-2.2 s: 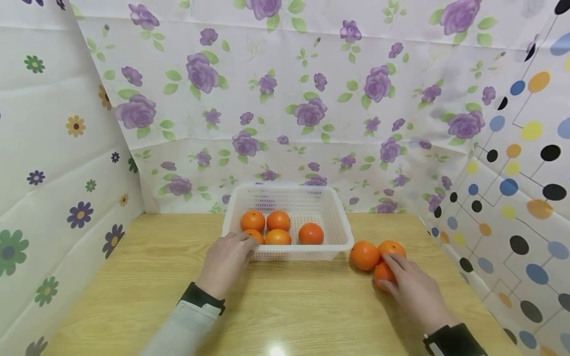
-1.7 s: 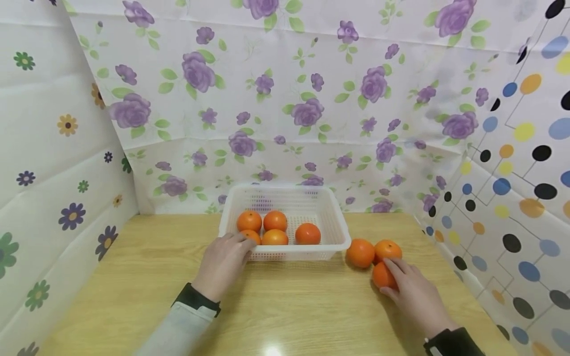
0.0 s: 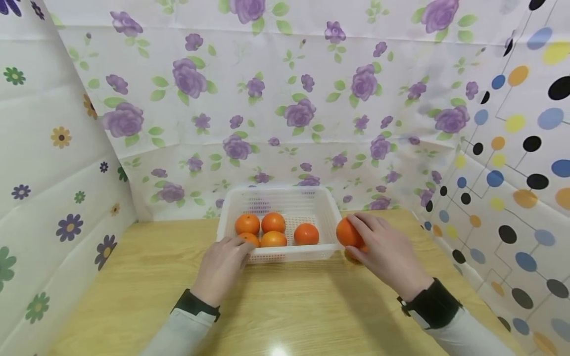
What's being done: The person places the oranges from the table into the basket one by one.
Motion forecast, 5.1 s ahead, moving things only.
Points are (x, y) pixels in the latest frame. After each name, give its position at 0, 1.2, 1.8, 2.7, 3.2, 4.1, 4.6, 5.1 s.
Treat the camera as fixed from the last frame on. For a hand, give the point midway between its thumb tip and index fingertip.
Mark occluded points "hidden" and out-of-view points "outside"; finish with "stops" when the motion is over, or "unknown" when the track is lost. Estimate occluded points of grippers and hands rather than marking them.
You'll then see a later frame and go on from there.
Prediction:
orange: (350, 232) (327, 218) (321, 215) (316, 215) (314, 216) (312, 219) stops
right hand: (342, 232) (319, 217) (313, 215) (307, 214) (306, 216) (303, 219) stops

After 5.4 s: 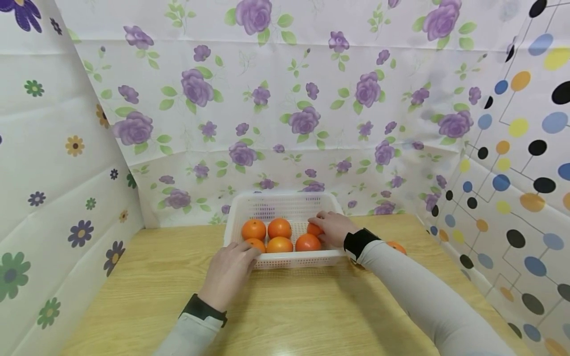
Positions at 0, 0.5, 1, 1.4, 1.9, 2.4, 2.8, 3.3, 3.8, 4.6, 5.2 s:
orange: (316, 228) (313, 228) (312, 230) (311, 230) (310, 230) (302, 230) stops
right hand: (309, 228) (308, 228) (309, 228) (311, 228) (312, 228) (314, 229) (317, 235) (319, 239) (321, 241) (335, 240) (353, 234)

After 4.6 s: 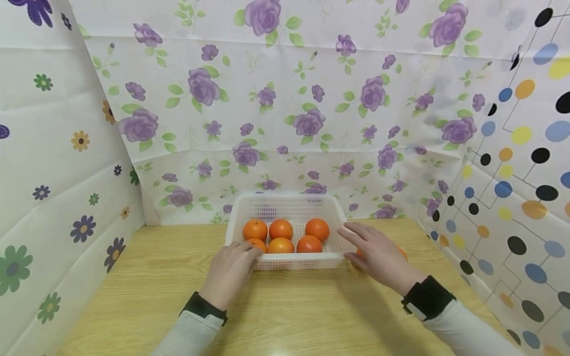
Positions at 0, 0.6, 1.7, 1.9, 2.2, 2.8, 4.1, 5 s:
right hand: (337, 242) (356, 236) (377, 242) (378, 245) (378, 248) (376, 253) (381, 257) (379, 249)

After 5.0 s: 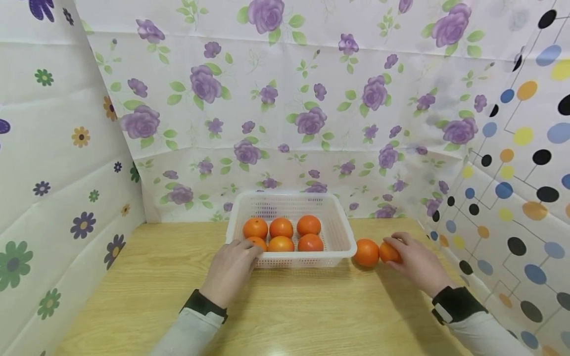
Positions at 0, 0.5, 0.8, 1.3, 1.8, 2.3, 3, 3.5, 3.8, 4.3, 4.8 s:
orange: (391, 252) (388, 239) (381, 234) (362, 232) (348, 231) (340, 230) (329, 228) (326, 229) (324, 229) (322, 230) (320, 232)
right hand: (379, 249) (376, 238) (369, 233) (351, 232) (338, 230) (330, 228) (320, 228) (316, 229) stops

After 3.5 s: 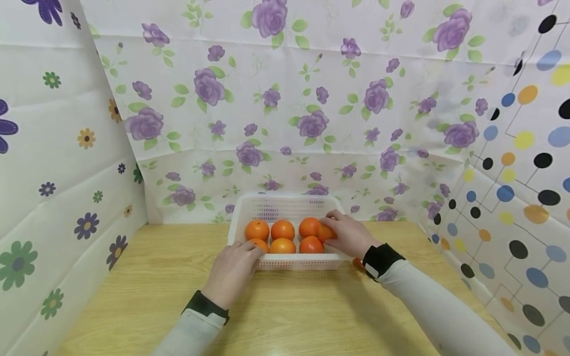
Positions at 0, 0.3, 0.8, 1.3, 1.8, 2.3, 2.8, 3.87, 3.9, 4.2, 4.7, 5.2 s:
right hand: (318, 232) (317, 231) (314, 235) (315, 234) (316, 234) (322, 233) (327, 235) (335, 237) (335, 237) (339, 238) (351, 241) (356, 246)

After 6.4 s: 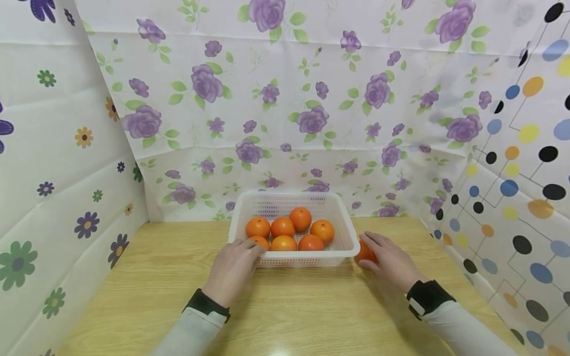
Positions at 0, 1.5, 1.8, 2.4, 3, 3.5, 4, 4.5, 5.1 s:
orange: (366, 252) (367, 251) (369, 253) (372, 245) (371, 236) (369, 227) (354, 216) (339, 210) (330, 210)
right hand: (356, 246) (357, 248) (358, 249) (363, 243) (363, 234) (360, 225) (346, 216) (330, 210) (321, 208)

